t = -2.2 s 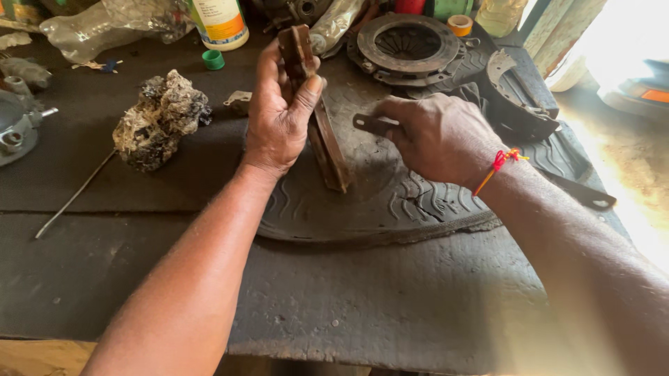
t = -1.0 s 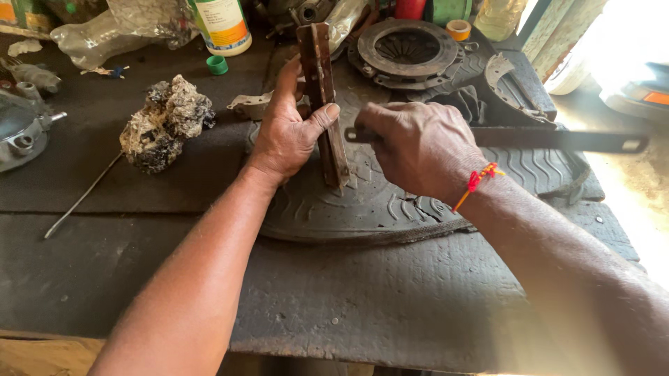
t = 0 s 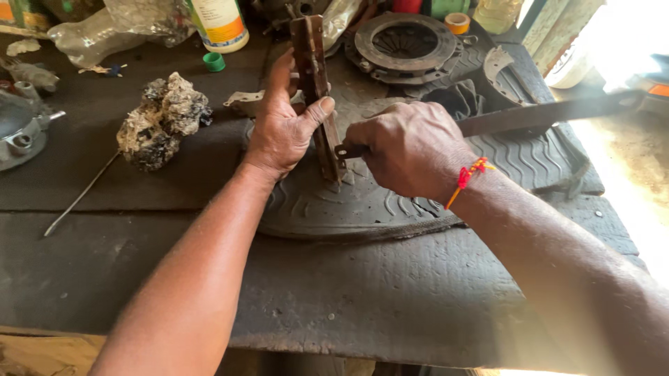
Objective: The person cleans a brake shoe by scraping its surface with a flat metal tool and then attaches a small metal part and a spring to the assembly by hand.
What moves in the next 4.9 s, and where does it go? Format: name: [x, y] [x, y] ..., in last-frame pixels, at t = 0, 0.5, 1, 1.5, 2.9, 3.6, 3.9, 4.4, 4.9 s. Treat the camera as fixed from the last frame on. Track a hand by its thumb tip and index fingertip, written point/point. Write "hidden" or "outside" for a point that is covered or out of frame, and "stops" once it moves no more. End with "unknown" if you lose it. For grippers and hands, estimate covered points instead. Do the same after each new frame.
long flat metal blade: [491, 123] [489, 126] [484, 129] [480, 129] [477, 120] [482, 147] [485, 141] [485, 145] [475, 151]
left hand: [334, 101]/[305, 46] [333, 103]/[303, 47] [332, 102]/[302, 47] [333, 101]/[304, 47] [332, 94]/[298, 48] [327, 93]/[293, 45] [328, 93]/[295, 44] [326, 93]/[291, 49] [318, 96]/[288, 53]
right hand: [370, 148]/[357, 146] [363, 151]/[354, 147] [363, 154]/[355, 151] [362, 155]/[348, 153] [367, 139]/[357, 131] [371, 152]/[363, 146] [371, 149]/[364, 144] [366, 153]/[358, 146] [361, 151]/[350, 142]

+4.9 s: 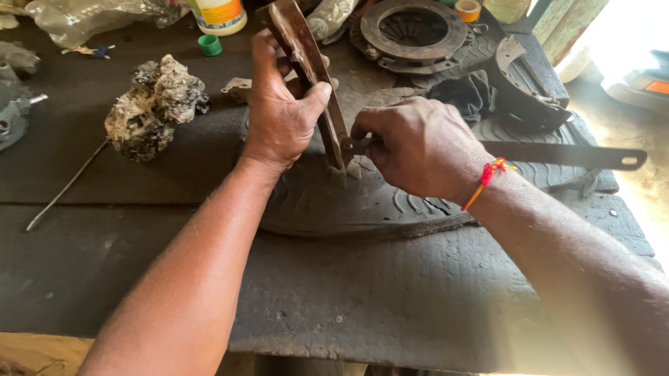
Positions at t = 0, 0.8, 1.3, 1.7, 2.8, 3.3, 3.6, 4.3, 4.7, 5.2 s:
long flat metal blade: [497, 151] [519, 153] [515, 150] [522, 152] [524, 159] [495, 174] [502, 170] [502, 162] [496, 159] [466, 100]
right hand: [372, 148]/[360, 137] [375, 159]/[382, 151] [377, 149]/[383, 145] [375, 151]/[379, 149] [374, 151]/[372, 148] [367, 144]/[360, 132] [372, 147]/[357, 137] [381, 137]/[362, 125] [383, 129]/[358, 118] [385, 139]/[374, 130]

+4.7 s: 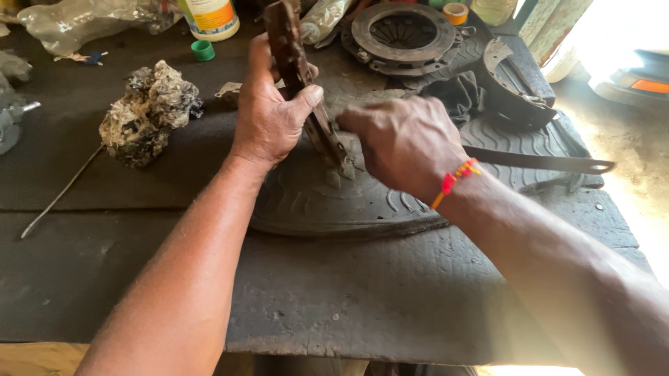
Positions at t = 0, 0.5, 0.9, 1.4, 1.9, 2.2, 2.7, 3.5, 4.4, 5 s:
long flat metal blade: [481, 156] [450, 99] [445, 95] [447, 91] [449, 98] [452, 100] [455, 94] [343, 136] [340, 143] [341, 150]
left hand: [318, 92]/[290, 44] [310, 89]/[286, 49] [312, 92]/[291, 50] [315, 93]/[292, 51] [323, 96]/[302, 44] [329, 95]/[310, 36] [325, 93]/[303, 36] [315, 85]/[282, 34] stops
right hand: [370, 129]/[346, 118] [373, 138]/[361, 130] [367, 139]/[353, 132] [366, 135]/[352, 127] [366, 136]/[352, 131] [369, 135]/[352, 130] [370, 135]/[350, 130] [364, 149]/[352, 138] [370, 157]/[356, 145] [361, 155]/[351, 142]

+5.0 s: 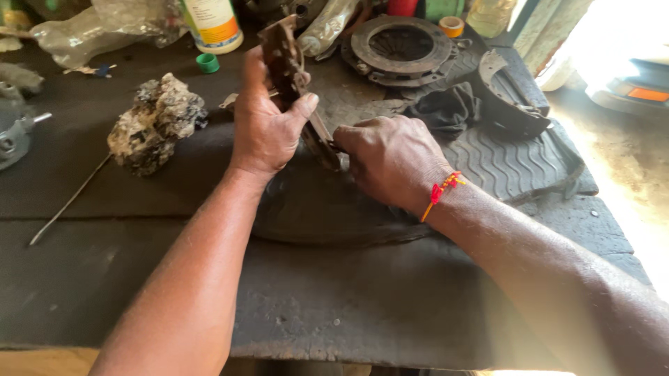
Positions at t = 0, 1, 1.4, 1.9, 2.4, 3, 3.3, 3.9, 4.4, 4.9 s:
rusty curved brake shoe: [303, 96] [303, 95] [307, 100] [305, 98] [297, 96] [300, 101] [306, 118] [320, 123] [319, 127] [323, 129]
long flat metal blade: [341, 157] [347, 156] [462, 168] [450, 132] [469, 134] [478, 143] [484, 146] [472, 142] [454, 146] [452, 159]
left hand: [314, 98]/[285, 53] [317, 100]/[289, 52] [322, 100]/[294, 53] [317, 99]/[290, 59] [300, 103]/[303, 86] [300, 104]/[302, 102] [317, 105]/[305, 88] [332, 100]/[316, 71] [331, 87]/[320, 93] [333, 90]/[318, 91]
right hand: [360, 161]/[350, 148] [368, 159]/[362, 150] [370, 149]/[348, 136] [370, 142]/[352, 133] [378, 126]/[368, 112] [384, 133]/[376, 114] [386, 132]/[381, 116] [373, 140]/[358, 120] [359, 143]/[341, 128] [353, 146]/[340, 133]

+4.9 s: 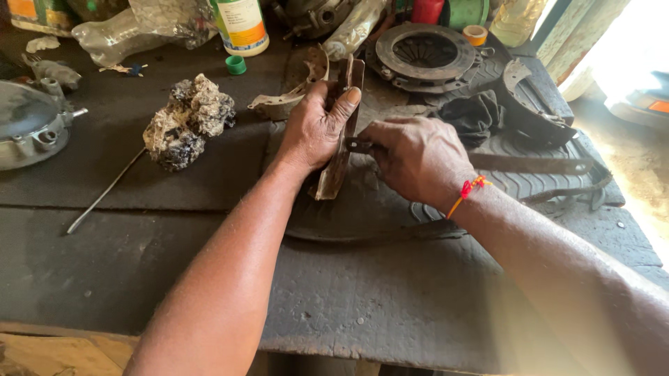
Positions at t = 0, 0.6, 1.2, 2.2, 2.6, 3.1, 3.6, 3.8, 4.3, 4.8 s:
long flat metal blade: [475, 162] [473, 166] [470, 159] [478, 162] [479, 153] [479, 154] [499, 155] [495, 155] [480, 150] [486, 149]
left hand: [356, 91]/[339, 92] [356, 92]/[341, 87] [355, 91]/[341, 83] [349, 90]/[337, 63] [349, 91]/[337, 65] [351, 90]/[337, 64] [353, 92]/[326, 74] [352, 91]/[327, 76] [364, 99]/[341, 59] [365, 100]/[342, 58]
right hand: [375, 147]/[362, 134] [372, 148]/[361, 136] [367, 143]/[359, 133] [361, 170]/[339, 165] [359, 172]/[348, 168] [366, 176]/[352, 167] [386, 142]/[379, 119] [381, 149]/[373, 126] [385, 152]/[363, 138] [385, 159]/[365, 148]

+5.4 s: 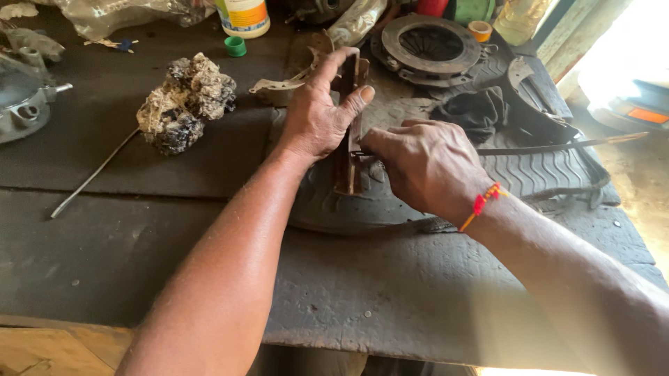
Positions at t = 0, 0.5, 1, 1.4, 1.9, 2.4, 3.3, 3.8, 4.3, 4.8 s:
rusty curved brake shoe: [351, 125] [348, 124] [349, 126] [352, 137] [351, 138] [358, 141] [358, 139] [353, 134] stops
long flat metal blade: [500, 151] [499, 149] [519, 149] [505, 149] [494, 137] [515, 135] [517, 140] [516, 133] [513, 120] [504, 117]
left hand: [372, 93]/[350, 50] [371, 91]/[349, 46] [363, 78]/[348, 59] [371, 91]/[355, 80] [370, 91]/[354, 78] [376, 93]/[359, 65] [379, 94]/[359, 64] [373, 88]/[353, 59] [372, 82]/[353, 49] [372, 82]/[355, 51]
right hand: [388, 152]/[367, 142] [387, 154]/[363, 143] [408, 121]/[397, 106] [399, 132]/[385, 120] [393, 145]/[370, 133] [391, 147]/[375, 139] [391, 156]/[371, 146] [396, 161]/[384, 156] [392, 155]/[382, 141] [389, 153]/[372, 144]

